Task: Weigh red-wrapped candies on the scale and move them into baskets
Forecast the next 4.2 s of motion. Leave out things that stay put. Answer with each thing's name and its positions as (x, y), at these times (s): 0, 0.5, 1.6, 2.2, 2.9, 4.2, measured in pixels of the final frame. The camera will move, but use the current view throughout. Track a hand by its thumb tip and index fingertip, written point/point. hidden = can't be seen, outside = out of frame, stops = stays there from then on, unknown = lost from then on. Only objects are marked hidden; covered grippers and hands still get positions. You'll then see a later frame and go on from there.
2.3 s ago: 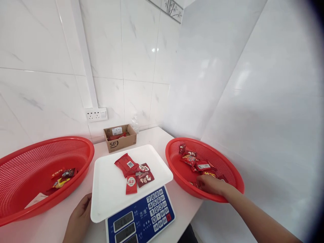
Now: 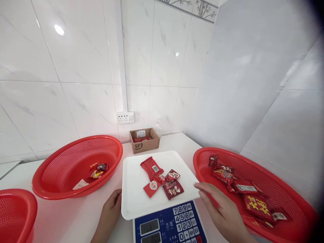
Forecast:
red candy with round white logo: (151, 188) (151, 188) (151, 188) (151, 188) (161, 198) (159, 201)
left hand: (125, 193)/(127, 190) (125, 196)/(127, 190) (128, 202)/(131, 190) (106, 189)/(108, 187) (173, 203)/(169, 194) (184, 190)/(179, 175)
right hand: (200, 192)/(192, 186) (201, 214)/(198, 214) (192, 200)/(186, 198) (193, 201)/(187, 200) (192, 202)/(187, 203) (192, 203)/(187, 206)

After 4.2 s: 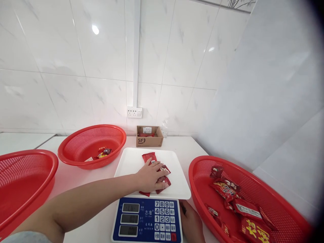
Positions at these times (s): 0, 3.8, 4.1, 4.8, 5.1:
red candy with round white logo: (145, 192) (145, 192) (145, 192) (141, 169) (129, 163)
left hand: (169, 186)/(170, 174) (101, 160)/(104, 158) (115, 158)/(118, 152) (140, 170)/(144, 168) (120, 145)/(120, 139)

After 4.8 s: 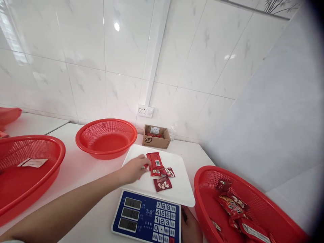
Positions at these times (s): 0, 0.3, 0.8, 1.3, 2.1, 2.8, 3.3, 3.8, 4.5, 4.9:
large red snack packet: (155, 161) (155, 161) (155, 161) (155, 161) (155, 161) (155, 161) (153, 156) (146, 163) (151, 190) (125, 143)
red candy with round white logo: (147, 167) (136, 159) (119, 147) (119, 147) (119, 147) (119, 147) (119, 147) (119, 147) (119, 147) hidden
small red and white candy: (156, 172) (156, 172) (157, 170) (143, 166) (92, 149) stops
left hand: (146, 167)/(150, 166) (130, 140)/(130, 134) (165, 180)/(165, 168) (149, 163)/(153, 161) (155, 187)/(159, 176) (129, 148)/(131, 143) (156, 173)/(158, 167) (147, 160)/(146, 156) (149, 182)/(145, 191) (121, 140)/(125, 147)
right hand: (178, 210)/(174, 209) (178, 209)/(174, 208) (178, 209)/(174, 207) (183, 215)/(181, 211) (161, 179)/(155, 174) (165, 178)/(161, 168) (169, 178)/(162, 172) (171, 166)/(165, 165) (159, 178)/(160, 189) (162, 177)/(161, 181)

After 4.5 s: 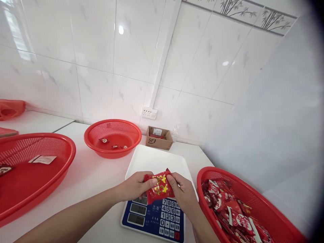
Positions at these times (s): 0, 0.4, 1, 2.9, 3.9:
large red snack packet: (159, 186) (134, 142) (125, 145) stops
dark red candy packet: (171, 173) (169, 176) (158, 185) (113, 139) (113, 139)
handful of red candies: hidden hidden hidden (221, 189) (162, 162)
left hand: (159, 179)/(154, 187) (131, 140)/(134, 146) (163, 179)/(162, 190) (127, 145)/(133, 139) (131, 147)/(134, 142)
right hand: (167, 175)/(168, 186) (170, 174)/(168, 178) (161, 189)/(159, 195) (219, 193)/(219, 187) (163, 167)/(161, 156)

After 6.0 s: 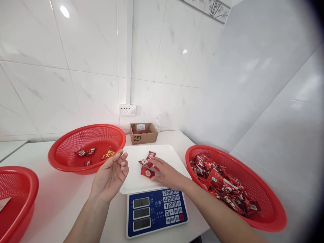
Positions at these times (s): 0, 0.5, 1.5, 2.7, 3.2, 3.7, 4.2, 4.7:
red candy with round white logo: hidden hidden hidden (179, 163) (165, 176) (165, 173) (164, 171) (164, 171)
left hand: (121, 155)/(122, 150) (121, 155)/(122, 150) (123, 156)/(125, 151) (121, 156)/(123, 151) (121, 155)/(122, 151) (119, 155)/(121, 150) (119, 155)/(120, 150) (137, 160)/(137, 157)
right hand: (153, 178)/(148, 160) (143, 176)/(143, 157) (207, 188)/(200, 177) (177, 163)/(174, 162) (166, 175)/(161, 172) (143, 172)/(141, 160) (172, 172)/(171, 157) (202, 188)/(196, 178)

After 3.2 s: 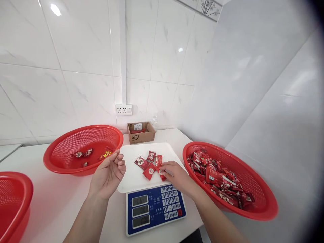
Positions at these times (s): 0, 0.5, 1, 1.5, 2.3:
left hand: (117, 156)/(119, 151) (116, 155)/(118, 150) (115, 155)/(117, 150) (134, 159)/(134, 157) (141, 162)/(145, 154)
right hand: (163, 173)/(158, 171) (140, 172)/(139, 160) (169, 170)/(168, 156) (199, 184)/(193, 175) (202, 187)/(195, 176)

